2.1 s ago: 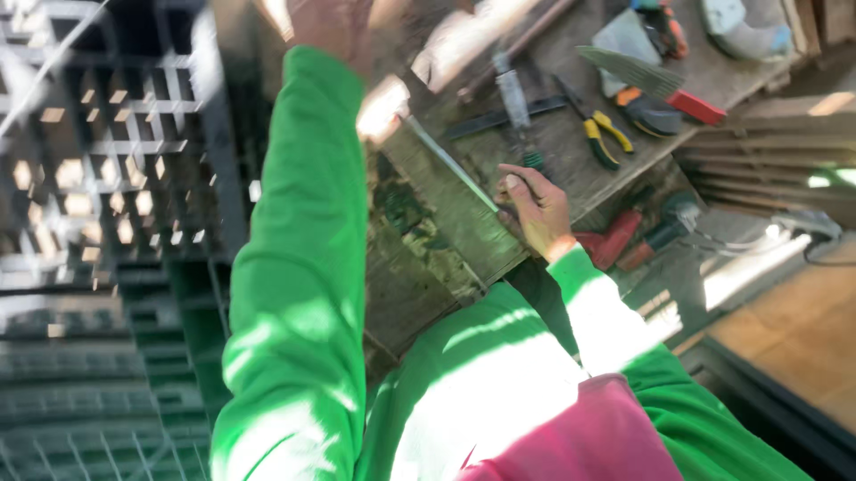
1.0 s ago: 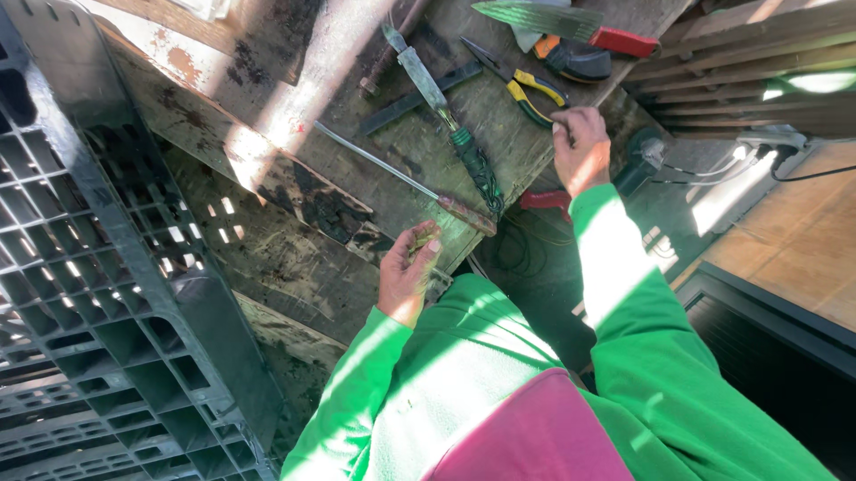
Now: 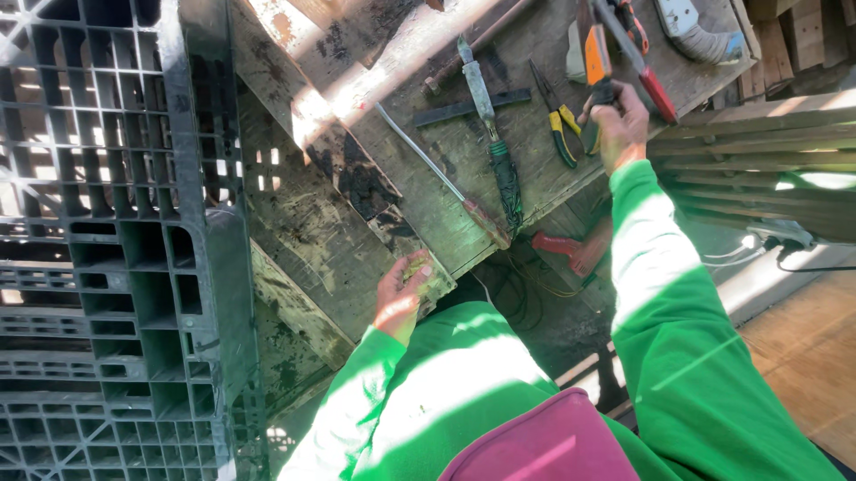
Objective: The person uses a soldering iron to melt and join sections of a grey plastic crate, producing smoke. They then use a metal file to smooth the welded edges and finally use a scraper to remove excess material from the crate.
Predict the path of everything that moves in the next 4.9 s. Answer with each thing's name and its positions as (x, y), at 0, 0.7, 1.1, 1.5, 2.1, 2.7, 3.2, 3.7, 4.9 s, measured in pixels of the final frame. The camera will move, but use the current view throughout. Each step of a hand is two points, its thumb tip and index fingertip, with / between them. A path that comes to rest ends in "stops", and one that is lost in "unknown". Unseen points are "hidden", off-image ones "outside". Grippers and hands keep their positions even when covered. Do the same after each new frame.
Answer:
hand saw with orange and black handle: (595, 51) (304, 293) outside outside outside outside outside outside outside
left hand: (426, 272)/(426, 256) (253, 329)/(270, 292) outside outside outside outside outside outside outside
right hand: (595, 103)/(595, 85) (386, 314)/(379, 292) (300, 469)/(273, 471) outside outside outside outside outside outside

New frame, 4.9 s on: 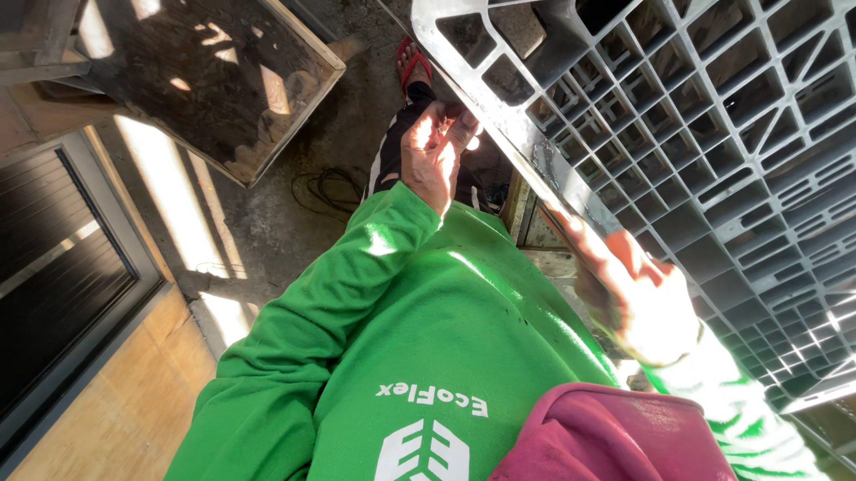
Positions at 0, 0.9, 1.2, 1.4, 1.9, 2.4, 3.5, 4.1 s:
hand saw with orange and black handle: (528, 174) (490, 111) (576, 215) (535, 159) (580, 219) (548, 177) (483, 91) (500, 120)
left hand: (469, 119)/(469, 118) (483, 119)/(472, 125) (470, 121)/(471, 121) (472, 113)/(471, 118) (469, 114)/(468, 118) (471, 110)/(466, 112) (483, 103)/(476, 98) (472, 118)/(471, 118)
right hand: (582, 268)/(569, 219) (539, 198)/(535, 144) (597, 270)/(602, 224) (562, 229)/(565, 173) (607, 283)/(611, 241) (584, 257)/(591, 211) (529, 159)/(518, 106) (549, 202)/(546, 152)

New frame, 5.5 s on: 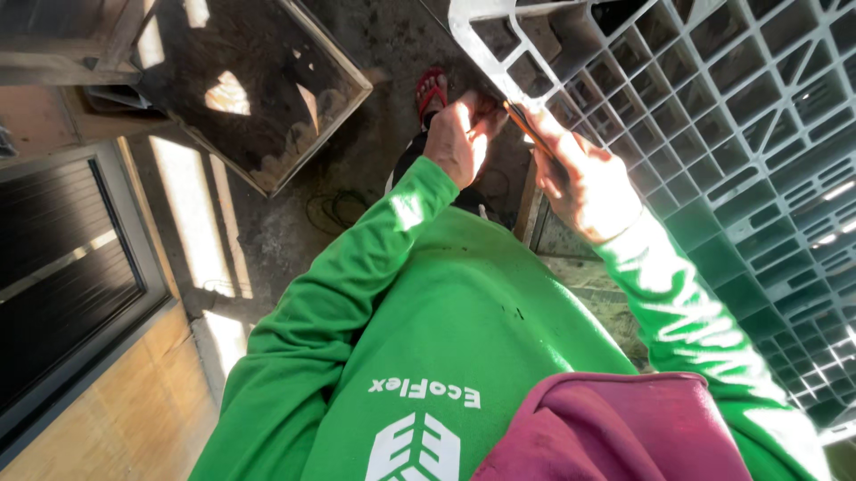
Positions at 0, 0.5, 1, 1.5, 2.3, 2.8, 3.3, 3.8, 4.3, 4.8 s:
hand saw with orange and black handle: (506, 102) (507, 99) (572, 185) (580, 188) (799, 212) (630, 185) (576, 206) (523, 403) (527, 444) (520, 449)
left hand: (490, 113)/(487, 107) (488, 114)/(491, 108) (483, 100)/(485, 101) (494, 112)/(487, 111) (493, 153)/(486, 152) (545, 200)/(528, 191) (534, 227)/(530, 211) (508, 347)/(525, 343) (526, 371)/(532, 359) (642, 337)/(649, 332)
right hand: (547, 162)/(542, 114) (551, 171)/(543, 117) (600, 236)/(602, 190) (623, 233)/(612, 210) (752, 262)/(799, 239) (615, 239)/(670, 214) (602, 284)/(640, 279) (570, 454)/(573, 454) (561, 477)/outside (581, 426)/(570, 431)

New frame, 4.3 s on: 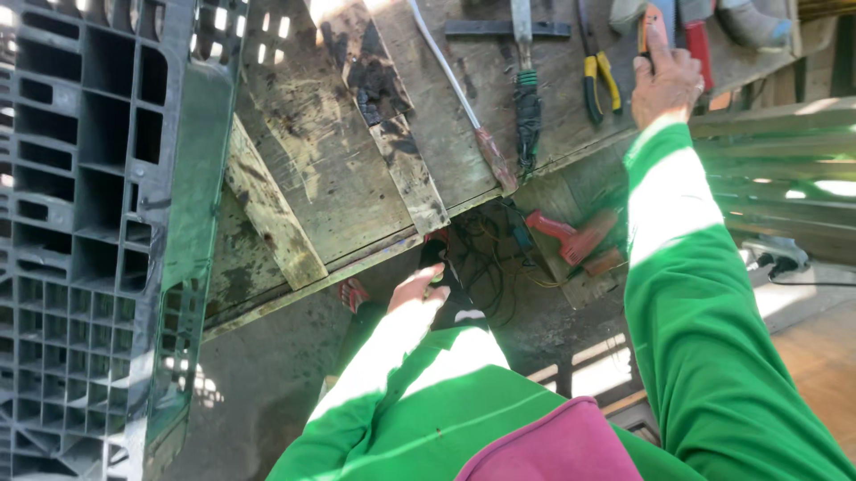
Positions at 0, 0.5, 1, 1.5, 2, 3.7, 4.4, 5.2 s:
soldering iron with green handle: (526, 67) (529, 64) (576, 181) (554, 234) (650, 193) (627, 168) (676, 175) (401, 267)
flat dark grey strip: (506, 28) (506, 28) (537, 14) outside outside outside outside hidden
left hand: (444, 293)/(438, 266) (286, 335)/(281, 316) (152, 372)/(131, 360) (464, 102)/(466, 73) (526, 2)/outside unknown
right hand: (635, 57)/(654, 18) (516, 103)/(538, 101) (546, 211)/(556, 212) (525, 267)/(522, 271) (617, 231)/(609, 233) (586, 219)/(593, 212) (625, 217)/(630, 214) (414, 314)/(420, 288)

